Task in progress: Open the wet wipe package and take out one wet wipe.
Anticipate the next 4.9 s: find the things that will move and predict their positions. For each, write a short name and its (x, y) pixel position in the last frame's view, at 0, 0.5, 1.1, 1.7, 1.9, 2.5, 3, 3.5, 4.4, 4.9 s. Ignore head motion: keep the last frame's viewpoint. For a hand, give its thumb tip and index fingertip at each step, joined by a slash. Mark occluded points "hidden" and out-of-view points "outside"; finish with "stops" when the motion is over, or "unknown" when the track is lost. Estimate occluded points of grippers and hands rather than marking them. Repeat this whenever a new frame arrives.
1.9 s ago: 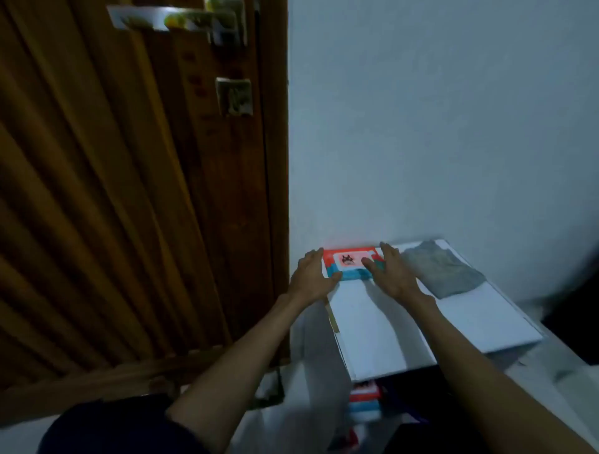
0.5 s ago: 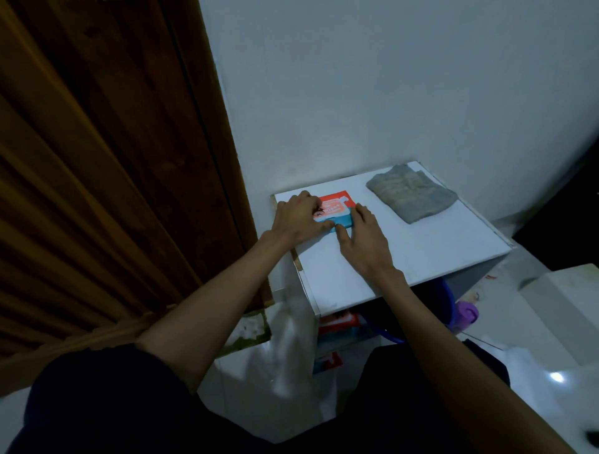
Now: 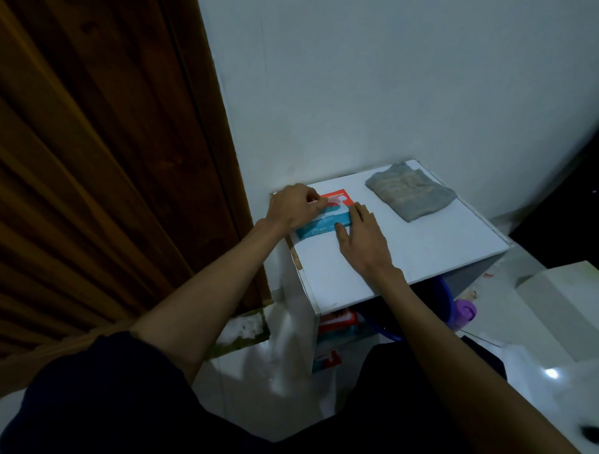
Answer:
left hand: (330, 196)/(317, 195) (295, 185)/(281, 186) (310, 208)/(297, 196) (325, 204)/(317, 195) (332, 204)/(329, 197) (336, 206)/(335, 198) (338, 202)/(321, 196) (337, 200)/(320, 195) (324, 195)/(314, 202) (304, 203)/(295, 202)

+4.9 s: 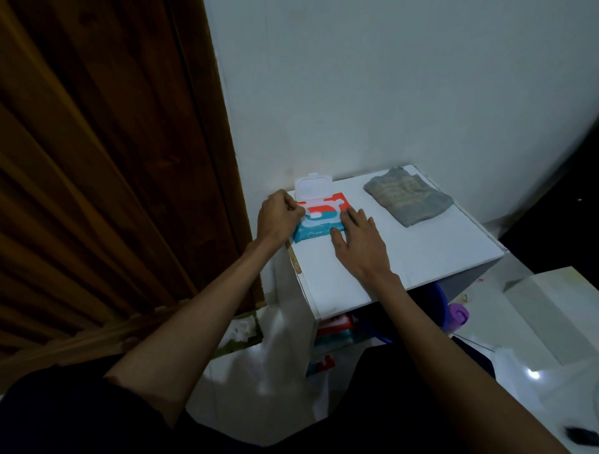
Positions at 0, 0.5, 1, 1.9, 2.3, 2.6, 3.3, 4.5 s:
white wet wipe: hidden hidden hidden hidden (316, 209) (318, 199) (316, 196) (319, 156)
left hand: (303, 205)/(294, 204) (301, 218)/(295, 210) (313, 226)/(294, 210) (314, 227)/(293, 207) (314, 225)/(293, 205) (315, 225)/(295, 207) (318, 222)/(299, 204) (324, 214)/(303, 211)
right hand: (333, 229)/(344, 209) (333, 229)/(344, 209) (325, 207)/(327, 203) (313, 207)/(319, 208) (317, 203)/(321, 202) (324, 181)/(323, 184) (323, 173)/(324, 174) (335, 89)/(336, 93)

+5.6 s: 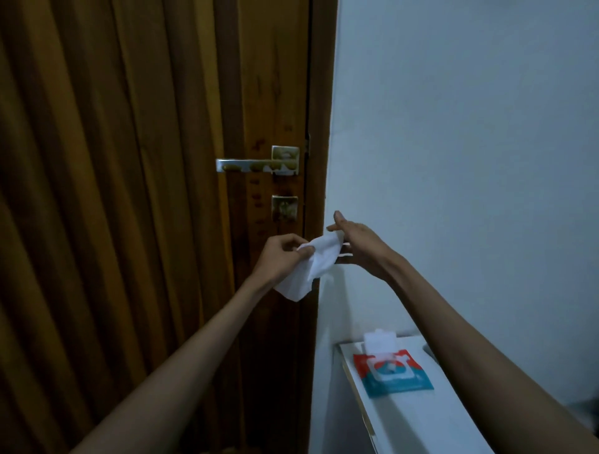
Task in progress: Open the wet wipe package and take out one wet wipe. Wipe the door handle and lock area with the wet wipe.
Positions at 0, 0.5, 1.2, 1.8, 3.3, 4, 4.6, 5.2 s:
white wet wipe: (310, 265) (291, 245) (296, 161) (287, 170) (245, 167) (257, 158) (283, 162) (251, 158)
left hand: (313, 246)/(313, 250) (282, 224)/(282, 227) (243, 221)/(218, 147) (233, 222)/(218, 153) (228, 221)/(216, 155) (228, 224)/(216, 154) stops
right hand: (333, 215)/(325, 231) (313, 209)/(307, 215) (294, 159)/(283, 160) (239, 203)/(269, 152) (215, 207)/(218, 156) (213, 191)/(232, 155) (259, 185)/(276, 157) (225, 168)/(218, 152)

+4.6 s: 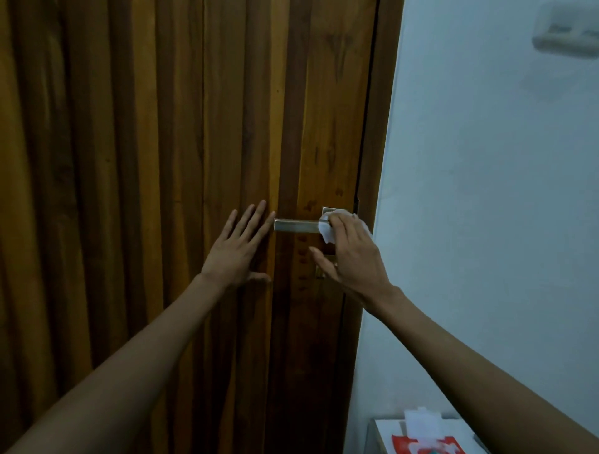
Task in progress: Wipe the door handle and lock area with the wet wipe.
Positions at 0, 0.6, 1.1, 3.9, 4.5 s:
white wet wipe: (335, 225) (307, 220) (330, 227) (344, 200) (351, 205)
left hand: (273, 279)/(270, 211) (272, 277)/(269, 211) (273, 279)/(271, 211) (287, 172)/(282, 126) (288, 173)/(282, 127)
right hand: (311, 245)/(328, 219) (282, 228)/(277, 213) (329, 228)/(324, 215) (370, 223)/(338, 205) (345, 256)/(350, 204)

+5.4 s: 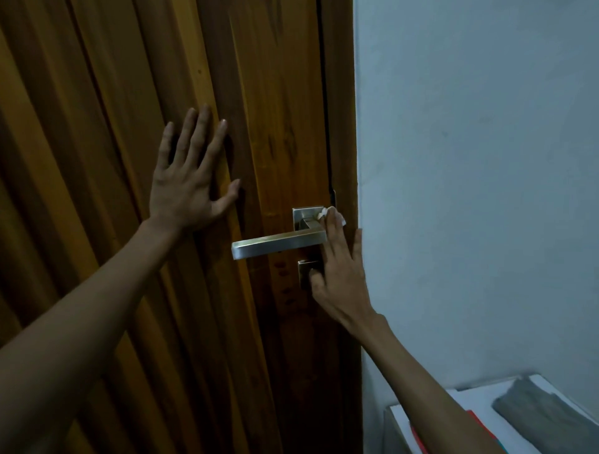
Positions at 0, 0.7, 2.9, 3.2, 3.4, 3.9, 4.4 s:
white wet wipe: (330, 216) (327, 203) hidden hidden hidden (287, 208) (294, 225)
right hand: (312, 267)/(327, 212) (321, 251)/(324, 200) unknown

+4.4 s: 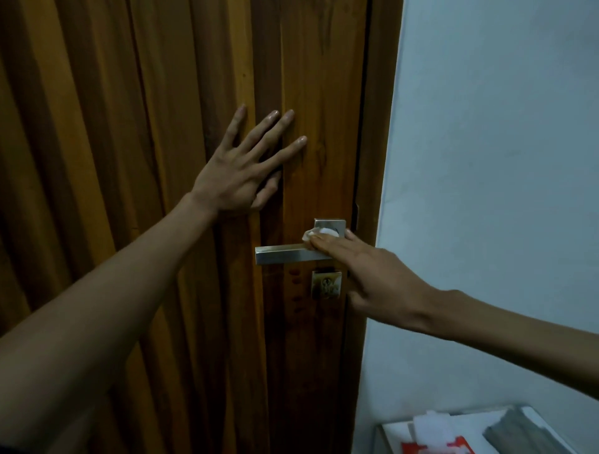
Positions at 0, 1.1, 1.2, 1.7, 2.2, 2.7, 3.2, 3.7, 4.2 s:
white wet wipe: (319, 236) (271, 239) (252, 246) (328, 228) (287, 240) (259, 279) (335, 243) (285, 246) (293, 244)
left hand: (280, 172)/(299, 133) (281, 172)/(300, 133) (281, 172)/(300, 133) (280, 173)/(299, 133) (281, 174)/(301, 134) (276, 177)/(289, 137) (266, 209)/(268, 170) stops
right hand: (349, 280)/(309, 228) (274, 288)/(251, 232) (262, 290)/(238, 236) (338, 263)/(314, 223) (288, 278)/(267, 225) (288, 304)/(265, 272) (313, 290)/(333, 243) (286, 300)/(283, 247) (287, 302)/(289, 246)

